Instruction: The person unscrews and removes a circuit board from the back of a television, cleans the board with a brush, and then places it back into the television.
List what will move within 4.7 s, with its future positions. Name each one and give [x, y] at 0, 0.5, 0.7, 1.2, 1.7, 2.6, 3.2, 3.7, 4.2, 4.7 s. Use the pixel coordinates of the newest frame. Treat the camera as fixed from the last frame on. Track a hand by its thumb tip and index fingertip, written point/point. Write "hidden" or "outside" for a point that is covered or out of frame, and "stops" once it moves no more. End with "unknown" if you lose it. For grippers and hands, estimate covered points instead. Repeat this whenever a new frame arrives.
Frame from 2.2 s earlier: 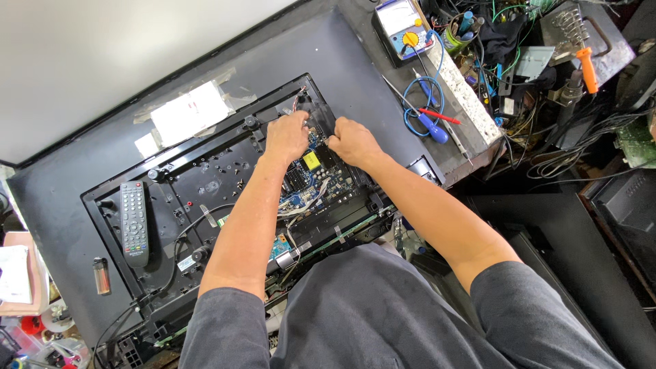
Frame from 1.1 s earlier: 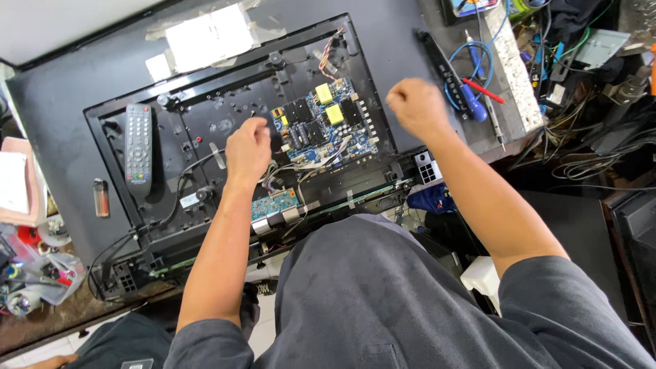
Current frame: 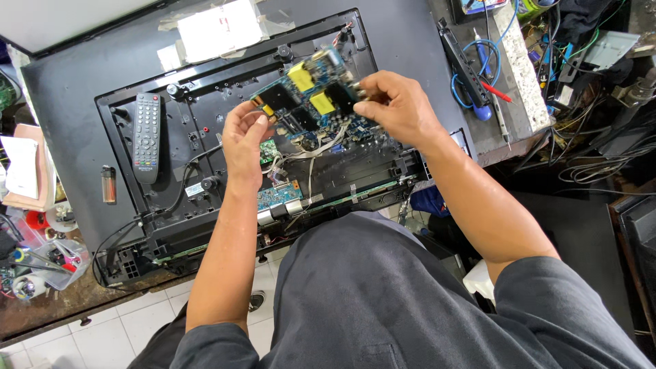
blue circuit board: [310, 100] [290, 142] [320, 170] [332, 184] [329, 182] [331, 187] [335, 182] [332, 198] [322, 195] [290, 227]
left hand: [265, 123]/[257, 108] [218, 148]/[241, 137] [252, 187]/[255, 181] [285, 223]/[275, 213] [283, 218]/[281, 212] [283, 224]/[280, 204] [287, 228]/[284, 208] [284, 222]/[285, 202] [264, 207]/[268, 206] [231, 235]/[224, 230]
right hand: [357, 114]/[362, 96] [343, 146]/[338, 144] [366, 169]/[357, 173] [375, 210]/[370, 196] [373, 211]/[377, 198] [330, 247]/[329, 247] [330, 255]/[328, 249] [377, 248]/[372, 236] [365, 225]/[373, 210] [334, 288]/[338, 259]

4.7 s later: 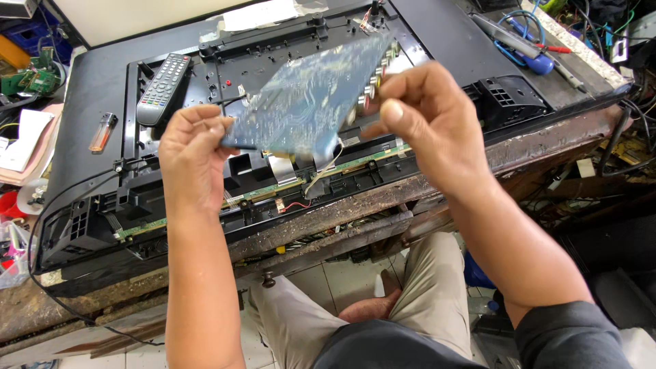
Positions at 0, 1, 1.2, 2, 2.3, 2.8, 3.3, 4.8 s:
blue circuit board: [311, 100] [295, 189] [295, 189] [290, 184] stops
wooden tool drawer: [333, 241] [333, 241] [333, 241] [333, 241] [333, 241] [333, 241] [293, 260] [260, 298]
left hand: [225, 134]/[217, 117] [225, 157]/[234, 146] [223, 165]/[224, 145] [223, 226]/[223, 229] [244, 256]/[241, 249] [258, 261]/[252, 253] [256, 279]/[242, 269] [239, 318]/[242, 305]
right hand: [390, 114]/[389, 101] [335, 260]/[338, 252] [341, 283]/[346, 283] [331, 304]/[333, 296] [325, 304]/[332, 305] [355, 262]/[353, 258] [346, 254]/[351, 234] [370, 262]/[373, 255]

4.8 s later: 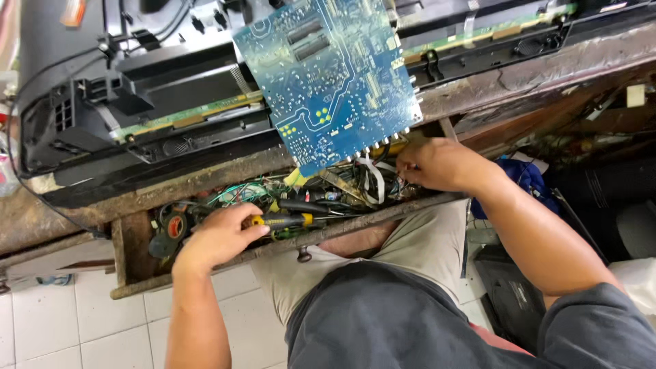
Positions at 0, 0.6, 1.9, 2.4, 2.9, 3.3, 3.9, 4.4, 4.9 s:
yellow and black screwdriver: [292, 220] [242, 223] [211, 256] stops
red-tipped wooden brush: hidden hidden [334, 204] outside [372, 35] [367, 11] [289, 70] [250, 7] [305, 83]
left hand: [264, 238]/[264, 225] [189, 232]/[193, 228] [343, 219]/[324, 182] [325, 177]/[262, 122] stops
right hand: [406, 185]/[407, 178] [355, 193]/[360, 199] [365, 191]/[353, 189] outside [348, 76]/[352, 71] [331, 57]/[339, 49] [280, 90]/[294, 91] [245, 58]/[258, 52] [298, 107]/[302, 99]

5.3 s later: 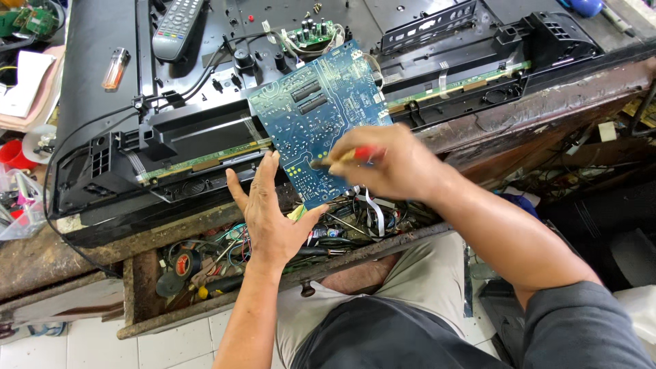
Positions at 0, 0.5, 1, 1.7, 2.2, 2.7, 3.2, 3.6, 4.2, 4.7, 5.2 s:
red-tipped wooden brush: [348, 157] [395, 73] [371, 88] [355, 200] [365, 226] [378, 212] [366, 210] stops
left hand: [328, 206]/[271, 160] [329, 207]/[270, 166] [328, 206]/[270, 166] [326, 206]/[271, 162] [325, 208]/[274, 164] [255, 164]/[220, 123] [244, 113]/[230, 85] [241, 112]/[235, 83] [237, 112]/[235, 86] [235, 115]/[236, 89] [238, 118]/[234, 92]
right hand: [339, 161]/[338, 157] [362, 105]/[365, 98] [355, 109]/[358, 97] [342, 204]/[339, 199] [355, 235]/[352, 233] [394, 207]/[399, 192] [393, 173]/[405, 148] [399, 165]/[403, 151] [394, 163]/[400, 150] stops

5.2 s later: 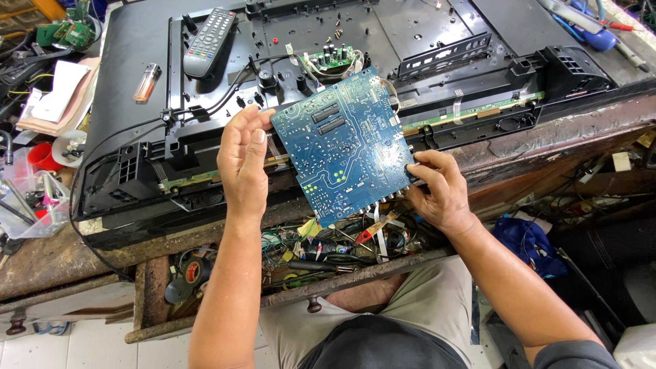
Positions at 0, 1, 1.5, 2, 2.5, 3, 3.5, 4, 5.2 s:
blue circuit board: [343, 146] [346, 143] [346, 145] [344, 146] [345, 144] [345, 146] [351, 148] [349, 12] [320, 14]
red-tipped wooden brush: [374, 229] [367, 232] [367, 238] [391, 107] [333, 200] [360, 252] stops
left hand: [261, 135]/[258, 110] [267, 142]/[260, 115] [270, 143]/[262, 116] [268, 149]/[260, 121] [267, 145]/[262, 119] [269, 144]/[261, 117] [264, 138]/[259, 110] [276, 103]/[261, 80] [260, 74]/[265, 86]
right hand: [406, 181]/[411, 171] [380, 236]/[371, 226] [395, 253]/[384, 254] [378, 132]/[383, 86] [321, 208]/[315, 217] [407, 216]/[406, 206] [418, 184]/[418, 164] outside outside

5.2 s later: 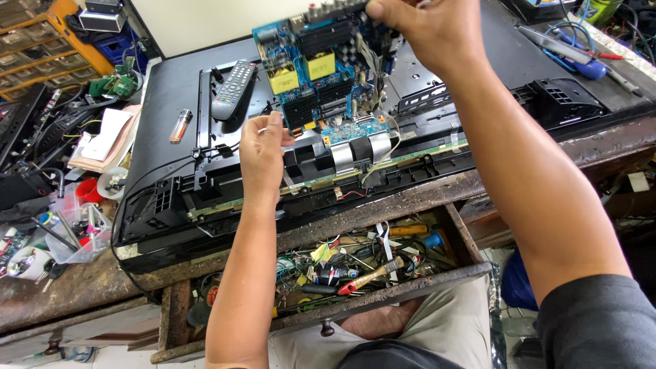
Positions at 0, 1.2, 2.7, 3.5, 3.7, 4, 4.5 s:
blue circuit board: [323, 70] [348, 176] stops
left hand: [274, 120]/[279, 128] [290, 168]/[280, 149] [290, 174]/[280, 154] [294, 177]/[279, 156] stops
right hand: [375, 13]/[403, 8] [403, 215]/[399, 212] stops

